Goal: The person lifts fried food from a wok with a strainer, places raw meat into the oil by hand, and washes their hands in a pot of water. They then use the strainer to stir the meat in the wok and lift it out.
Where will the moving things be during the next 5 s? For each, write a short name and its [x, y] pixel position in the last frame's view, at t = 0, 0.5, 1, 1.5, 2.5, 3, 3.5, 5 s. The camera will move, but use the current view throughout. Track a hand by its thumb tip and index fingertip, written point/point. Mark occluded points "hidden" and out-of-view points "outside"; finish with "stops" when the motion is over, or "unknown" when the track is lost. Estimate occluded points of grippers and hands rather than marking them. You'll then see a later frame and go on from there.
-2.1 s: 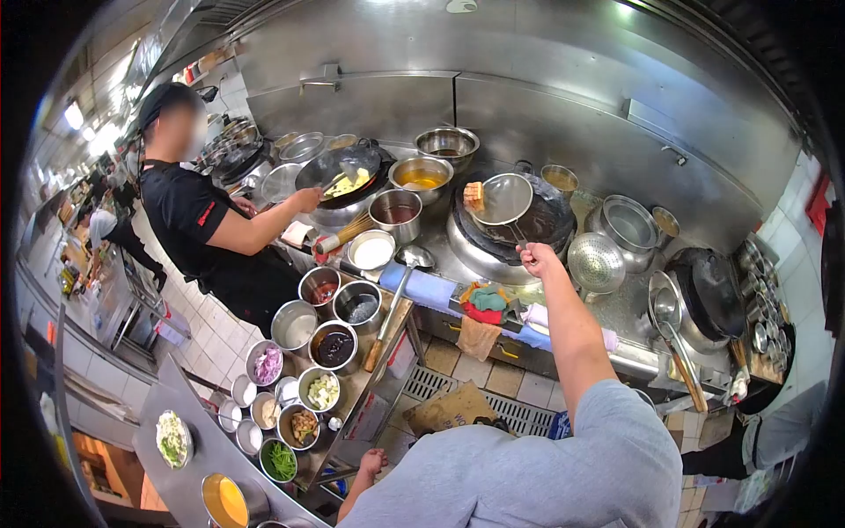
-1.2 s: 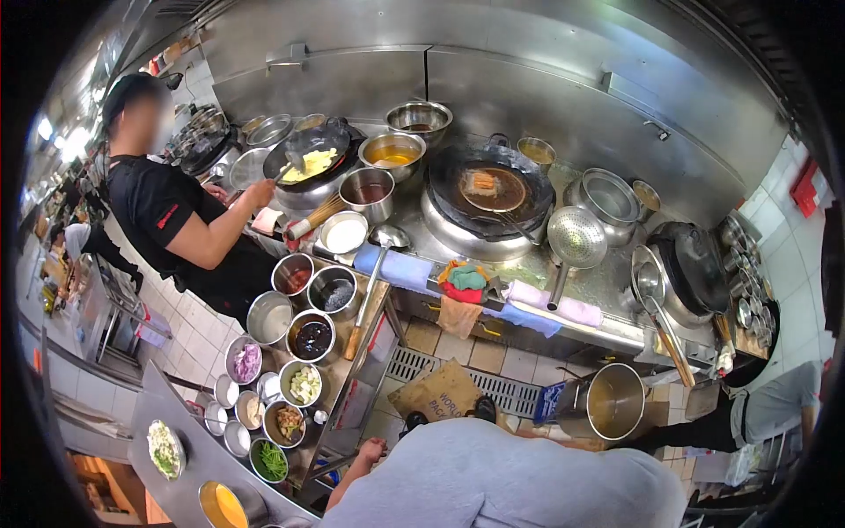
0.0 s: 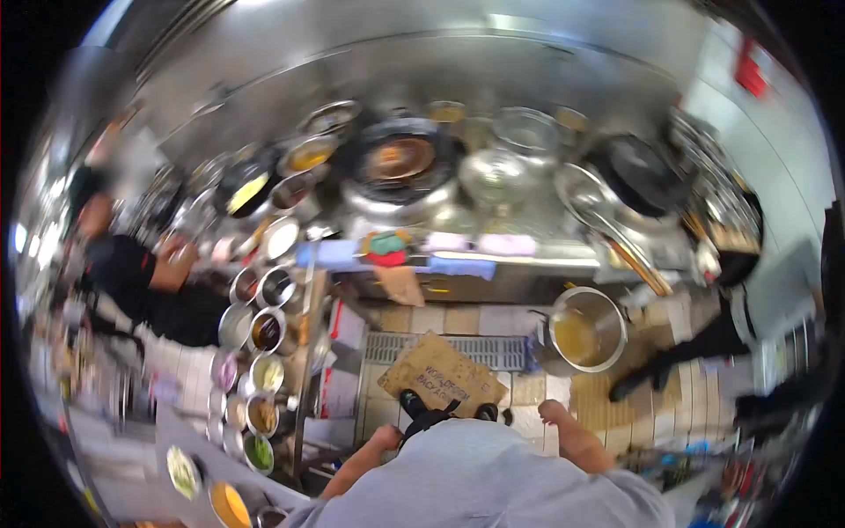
left hand: [403, 437]/[398, 438] [407, 295]/[410, 289] [490, 380]/[488, 373] [433, 346]/[432, 344] [379, 403]/[379, 407] [386, 378]/[389, 382] [382, 387]/[384, 389] [391, 338]/[393, 339]
right hand: [542, 415]/[539, 413] [541, 430]/[540, 427] [518, 454]/[523, 447] [507, 442]/[502, 440] [418, 182]/[417, 182] [430, 177]/[427, 179] [449, 183]/[452, 180] [506, 239]/[508, 238]

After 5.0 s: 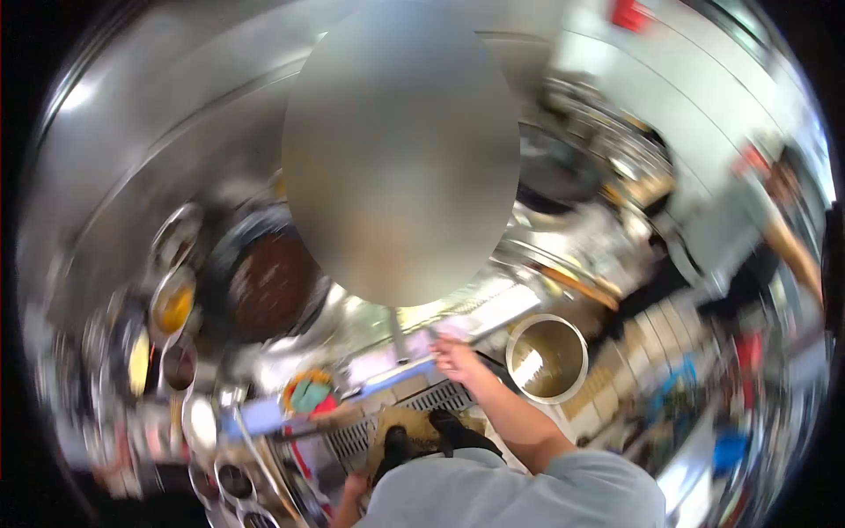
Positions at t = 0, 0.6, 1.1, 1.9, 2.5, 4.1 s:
wire mesh strainer: hidden [536, 373] outside hidden [612, 444] hidden
golden fried food block: hidden [512, 334] outside outside stops
small steel bowl: outside outside outside outside [480, 488] [344, 425]
clump of raw coated meat: outside outside outside outside [481, 491] [337, 331]
left hand: [368, 470]/[369, 466] [348, 429]/[349, 428] [467, 518]/[461, 513] outside [456, 488]/[454, 489] [347, 446]/[347, 442]
right hand: [437, 341]/[438, 336] [491, 506]/[491, 491] outside outside outside [327, 313]/[320, 314]

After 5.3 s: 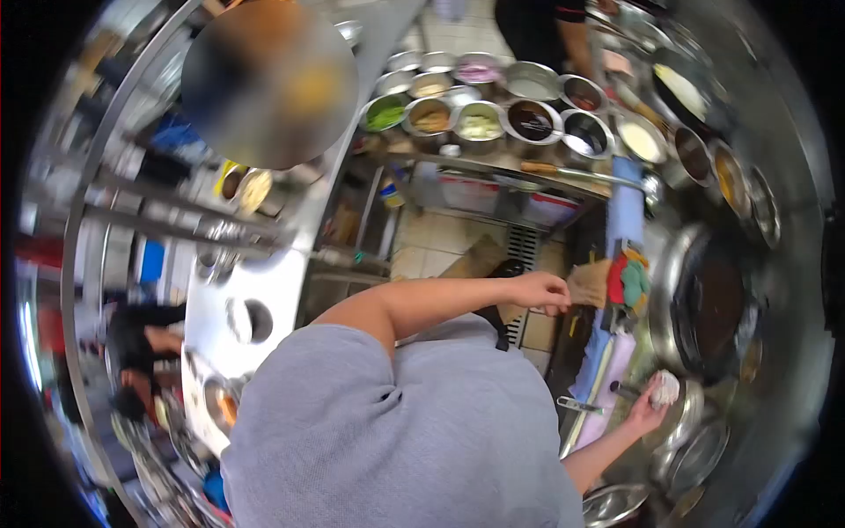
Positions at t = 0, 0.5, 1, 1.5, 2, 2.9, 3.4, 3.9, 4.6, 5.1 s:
clump of raw coated meat: [664, 389] [660, 381] [661, 368] [661, 366] [670, 367] [676, 347] [672, 349] [677, 362] [686, 372] [703, 370]
left hand: [567, 298]/[566, 302] [659, 357]/[651, 355] [674, 361]/[673, 360] [673, 356]/[668, 361] [685, 368]/[681, 375] [694, 337]/[687, 351] [690, 340]/[684, 355] [692, 360]/[686, 370] [702, 379]/[698, 384] [723, 367]/[715, 382]
right hand: [669, 393]/[670, 377] [670, 387]/[670, 387] [664, 368]/[671, 366] [675, 372]/[675, 369] [689, 369]/[691, 362] [728, 359]/[717, 361] [721, 368]/[720, 366] [696, 372]/[694, 372] [734, 379]/[718, 378] [717, 398]/[716, 392]

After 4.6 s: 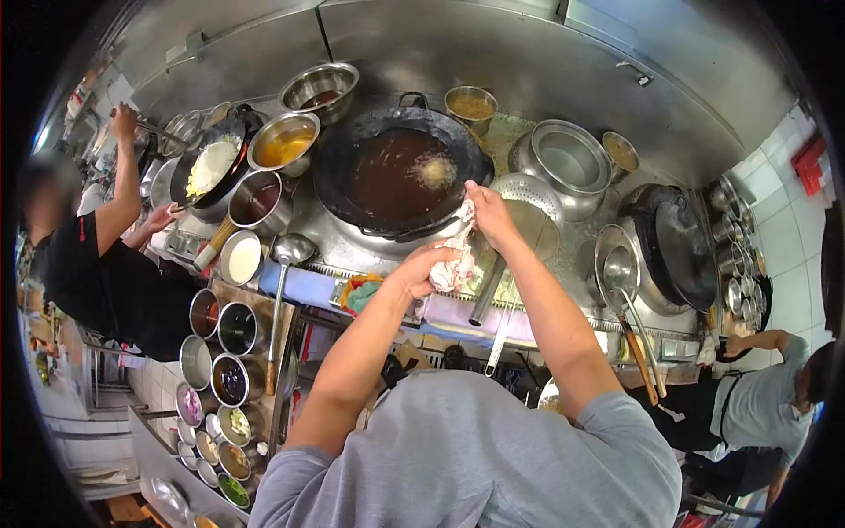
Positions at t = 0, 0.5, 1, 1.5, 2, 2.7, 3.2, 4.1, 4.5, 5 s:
clump of raw coated meat: [452, 265] [446, 256] [423, 283] [433, 291] [453, 274] [418, 297] [424, 303] [442, 287] [438, 275] [424, 279]
left hand: [459, 248]/[468, 242] [445, 221]/[463, 231] [411, 247]/[435, 255] [421, 259]/[446, 263] [450, 244]/[469, 247] [411, 272]/[424, 265] [422, 273]/[433, 272] [437, 240]/[459, 257] [431, 237]/[449, 248] [421, 244]/[436, 254]
right hand: [468, 181]/[466, 205] [493, 193]/[487, 195] [430, 185]/[430, 188] [450, 253]/[452, 244] [488, 236]/[478, 223] [432, 186]/[435, 202] [429, 213]/[438, 213] [450, 253]/[446, 244] [452, 217]/[445, 232] [455, 194]/[454, 208]

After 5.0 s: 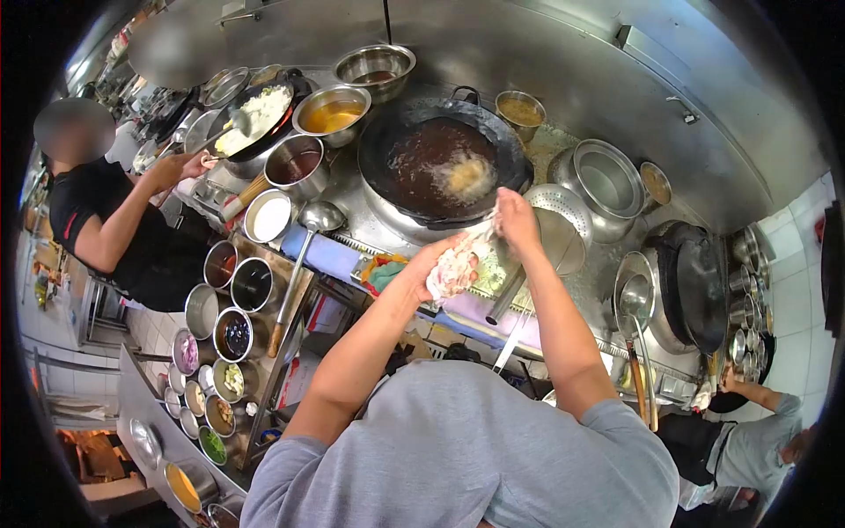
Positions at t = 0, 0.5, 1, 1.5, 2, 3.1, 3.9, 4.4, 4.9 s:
clump of raw coated meat: [456, 267] [438, 269] [426, 285] [413, 290] [440, 279] [470, 267] [438, 293] [471, 290] [485, 245]
left hand: [461, 231]/[473, 244] [438, 230]/[455, 243] [424, 246]/[440, 260] [410, 254]/[427, 265] [436, 251]/[451, 255] [475, 228]/[488, 247] [436, 263]/[453, 269] [467, 262]/[479, 262] [482, 227]/[492, 226]
right hand: [500, 191]/[496, 203] [489, 221]/[486, 232] [478, 210]/[474, 237] [453, 195]/[450, 196] [470, 206]/[462, 198] [522, 183]/[514, 186] [443, 192]/[445, 184] [490, 227]/[483, 213] [501, 229]/[502, 224]

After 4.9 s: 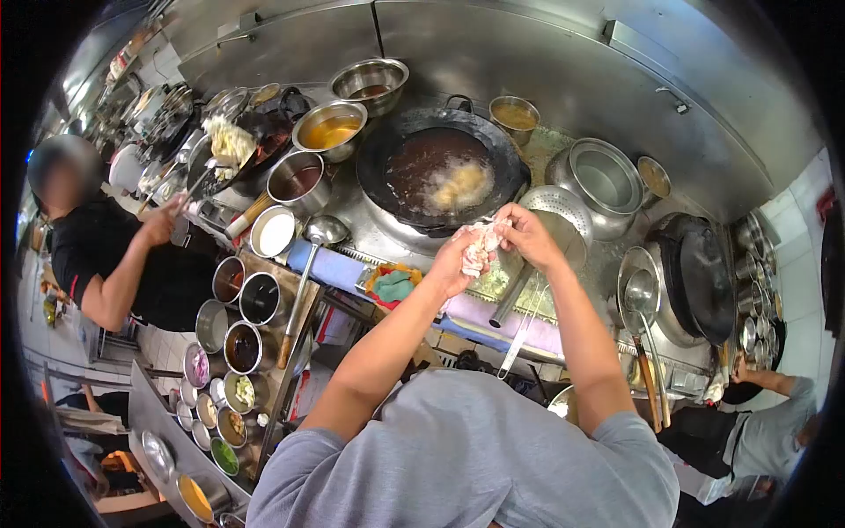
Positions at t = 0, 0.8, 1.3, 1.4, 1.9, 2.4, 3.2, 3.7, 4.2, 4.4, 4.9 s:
clump of raw coated meat: [481, 248] [455, 252] [419, 275] [421, 277] [438, 267] [457, 261] [436, 274] [467, 267] [445, 271] [437, 276] [459, 250]
left hand: [477, 230]/[487, 229] [455, 231]/[456, 227] [411, 252]/[428, 253] [411, 253]/[429, 257] [425, 241]/[445, 247] [452, 239]/[467, 238] [424, 248]/[443, 252] [462, 237]/[481, 254] [442, 243]/[456, 253] [435, 250]/[446, 257] [453, 225]/[472, 231]
right hand: [495, 231]/[496, 226] [524, 194]/[515, 190] [443, 190]/[446, 195] [433, 204]/[433, 202] [438, 232]/[453, 226] [508, 218]/[500, 218] [445, 233]/[443, 217] [501, 220]/[492, 220] [465, 183]/[461, 187] [463, 194]/[460, 193] [465, 249]/[467, 232]

